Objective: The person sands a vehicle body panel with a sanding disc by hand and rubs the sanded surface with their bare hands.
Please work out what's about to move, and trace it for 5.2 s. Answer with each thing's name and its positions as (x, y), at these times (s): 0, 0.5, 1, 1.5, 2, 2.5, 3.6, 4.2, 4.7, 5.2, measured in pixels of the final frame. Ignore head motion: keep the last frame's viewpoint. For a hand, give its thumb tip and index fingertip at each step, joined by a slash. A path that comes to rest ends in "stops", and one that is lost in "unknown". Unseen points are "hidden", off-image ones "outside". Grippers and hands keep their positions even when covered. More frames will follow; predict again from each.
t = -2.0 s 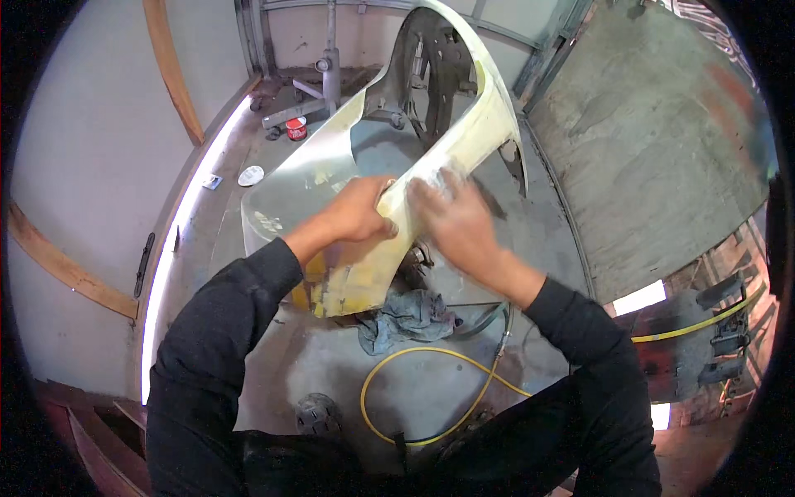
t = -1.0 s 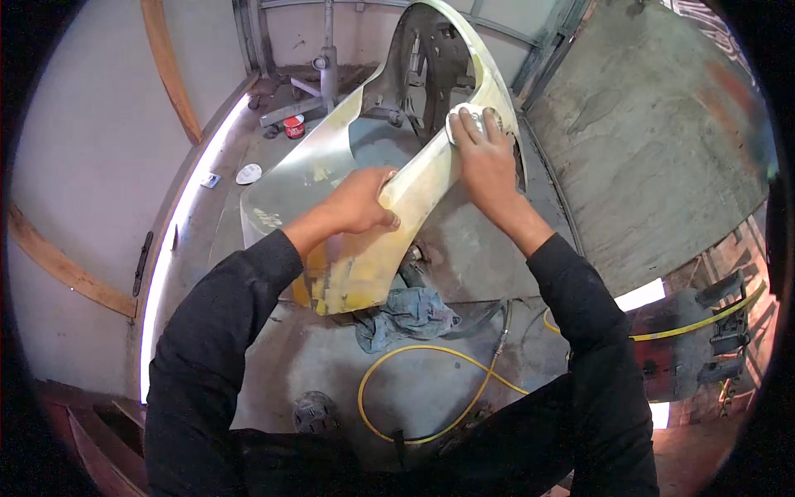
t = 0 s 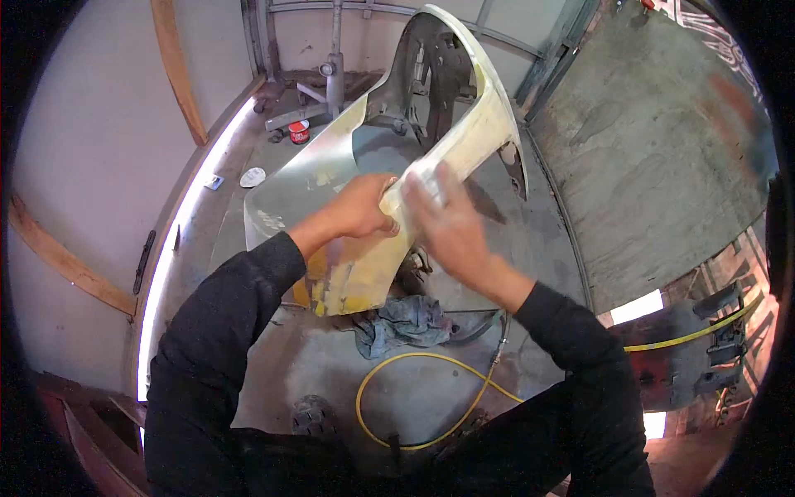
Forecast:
patchy silver and yellow body panel: (397, 203) (404, 197) (384, 174) (383, 144) (418, 146) (461, 140) (446, 133) (450, 133) (454, 131) (469, 130)
white sanding disc: (427, 183) (438, 163) (431, 148) (436, 131) (476, 138) (503, 164) (475, 160) (473, 164) (494, 144) (523, 131)
left hand: (400, 229)/(403, 194) (395, 225)/(397, 185) (325, 226)/(277, 183) (287, 188)/(271, 212) (329, 128)/(318, 133) (369, 112)/(372, 115) (354, 108)/(357, 116) (359, 111)/(363, 121) stops
right hand: (428, 216)/(415, 185) (437, 204)/(415, 171) (432, 183)/(409, 146) (423, 155)/(412, 126) (459, 168)/(454, 126) (492, 188)/(499, 144) (468, 175)/(480, 134) (466, 176)/(477, 141) (476, 174)/(487, 127) (473, 170)/(491, 127)

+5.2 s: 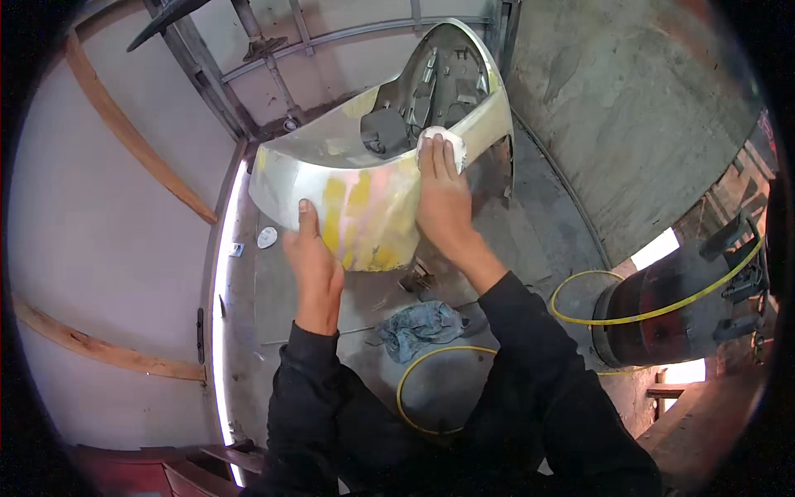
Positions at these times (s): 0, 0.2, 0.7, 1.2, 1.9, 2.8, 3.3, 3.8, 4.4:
patchy silver and yellow body panel: (391, 171) (378, 177) (372, 177) (392, 177) (385, 180) (378, 179) (383, 182) (383, 177) (372, 179)
white sanding disc: (441, 149) (415, 181) (406, 183) (440, 162) (418, 184) (408, 193) (426, 175) (449, 155) (414, 188)
right hand: (408, 202)/(409, 160) (406, 209)/(406, 165) (405, 209)/(401, 167) (415, 202)/(416, 161) (411, 212)/(411, 170) (403, 218)/(409, 176) (402, 213)/(409, 173) (417, 200)/(425, 155) (415, 202)/(400, 173)

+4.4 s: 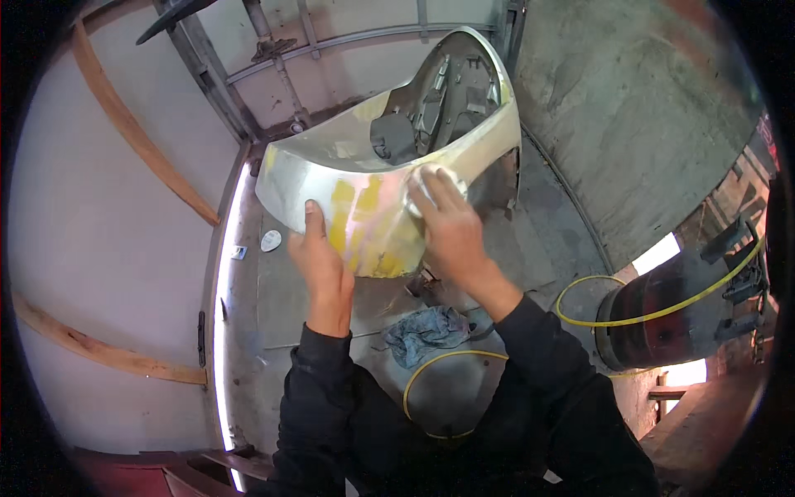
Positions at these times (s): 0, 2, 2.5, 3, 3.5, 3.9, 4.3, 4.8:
patchy silver and yellow body panel: (393, 179) (399, 178) (408, 178) (410, 173) (401, 177) (400, 171) (405, 168) (403, 174)
white sanding disc: (435, 189) (433, 191) (460, 176) (478, 164) (439, 185) (464, 165) (467, 155) (454, 170)
right hand: (435, 203)/(420, 174) (445, 192)/(444, 162) (438, 197)/(439, 164) (454, 180)/(456, 156) (441, 195)/(437, 162) (452, 184)/(448, 156) (448, 179)/(443, 151) (450, 188)/(446, 157)

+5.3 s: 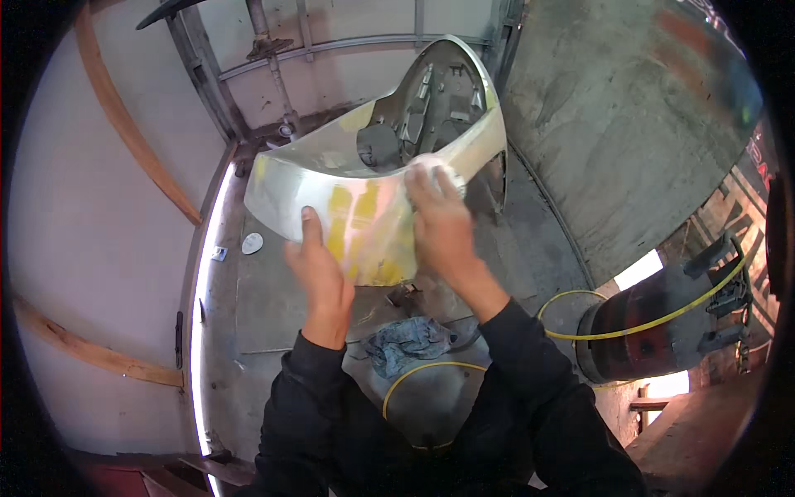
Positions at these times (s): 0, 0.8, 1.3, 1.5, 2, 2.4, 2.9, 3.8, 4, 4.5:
patchy silver and yellow body panel: (390, 185) (400, 182) (380, 187) (392, 183) (384, 183) (400, 181) (388, 199) (387, 202) (383, 201) (399, 200)
white sanding disc: (435, 179) (466, 166) (415, 200) (452, 175) (427, 191) (461, 166) (428, 186) (424, 190) (415, 193) (451, 179)
right hand: (420, 211)/(406, 176) (439, 196)/(434, 165) (418, 220)/(411, 187) (434, 198)/(430, 169) (421, 209)/(419, 177) (440, 193)/(435, 160) (432, 205)/(427, 172) (421, 212)/(414, 185) (414, 222)/(405, 189) (439, 202)/(432, 178)

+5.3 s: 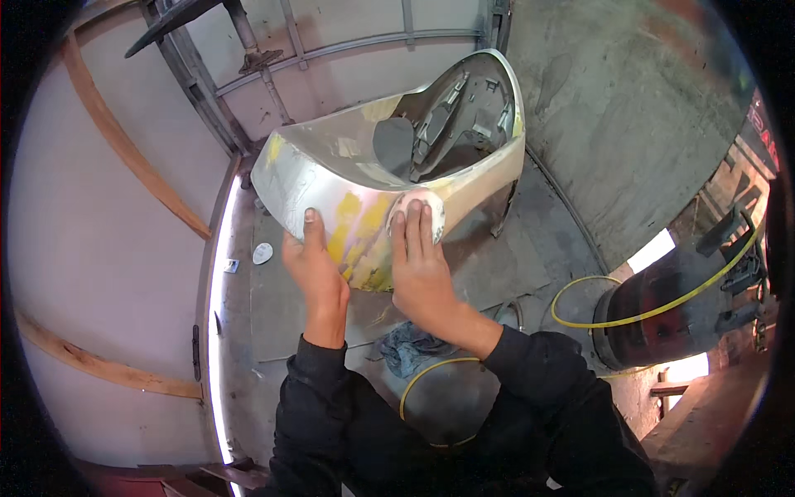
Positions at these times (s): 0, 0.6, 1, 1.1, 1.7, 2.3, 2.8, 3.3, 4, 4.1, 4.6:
patchy silver and yellow body panel: (386, 198) (406, 196) (408, 194) (418, 189) (413, 190) (398, 189) (410, 188) (416, 187) (411, 188) (403, 185) (413, 177)
white sanding disc: (416, 215) (440, 206) (434, 209) (473, 180) (453, 190) (419, 209) (456, 186) (479, 177) (474, 177) (427, 203) (465, 187)
left hand: (306, 209)/(304, 199) (327, 209)/(323, 201) (322, 207)/(319, 199) (332, 205)/(328, 196) (324, 203)/(322, 195) (320, 206)/(319, 195) (323, 204)/(320, 194) (322, 203)/(321, 193) (318, 201)/(311, 188) (321, 203)/(310, 186) (322, 202)/(327, 187)
right hand: (413, 242)/(416, 197) (416, 252)/(434, 202) (421, 240)/(436, 196) (441, 224)/(462, 177) (422, 233)/(438, 190) (408, 244)/(422, 200) (428, 226)/(446, 187) (446, 212)/(462, 175) (444, 210)/(454, 174) (425, 228)/(429, 190) (423, 235)/(443, 188)

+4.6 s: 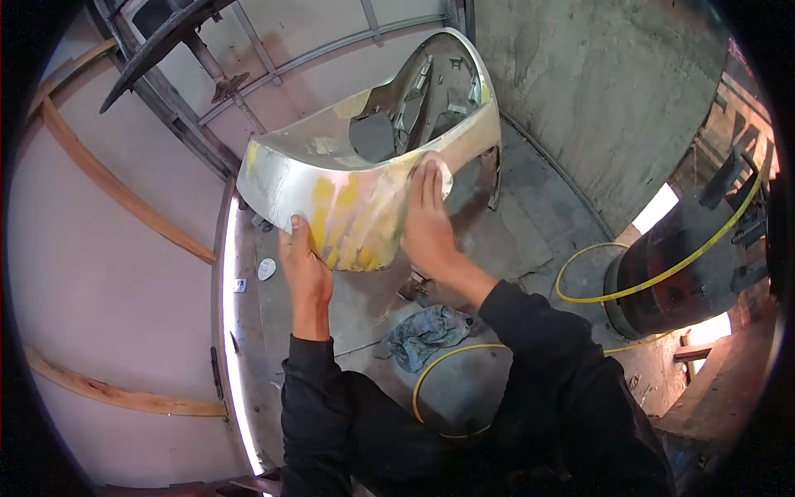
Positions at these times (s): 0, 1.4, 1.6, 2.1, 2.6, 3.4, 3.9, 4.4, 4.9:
patchy silver and yellow body panel: (376, 176) (349, 163) (354, 159) (348, 162) (361, 160) (365, 165) (356, 155) (353, 153) (363, 162)
white sanding disc: (431, 176) (380, 199) (397, 171) (368, 221) (413, 166) (356, 211) (382, 176) (386, 159) (358, 226)
left hand: (291, 218)/(297, 202) (279, 222)/(286, 207) (278, 219)/(286, 203) (278, 218)/(286, 204) (284, 212)/(292, 198) (290, 205)/(317, 181) (297, 200)/(328, 178) (301, 195)/(332, 172) (293, 196)/(324, 172)
right hand: (398, 232)/(407, 182) (344, 268)/(373, 196) (351, 245)/(381, 176) (338, 286)/(359, 213) (355, 237)/(390, 172) (336, 278)/(354, 200) (339, 268)/(357, 193) (342, 253)/(367, 175) (336, 295)/(352, 218)

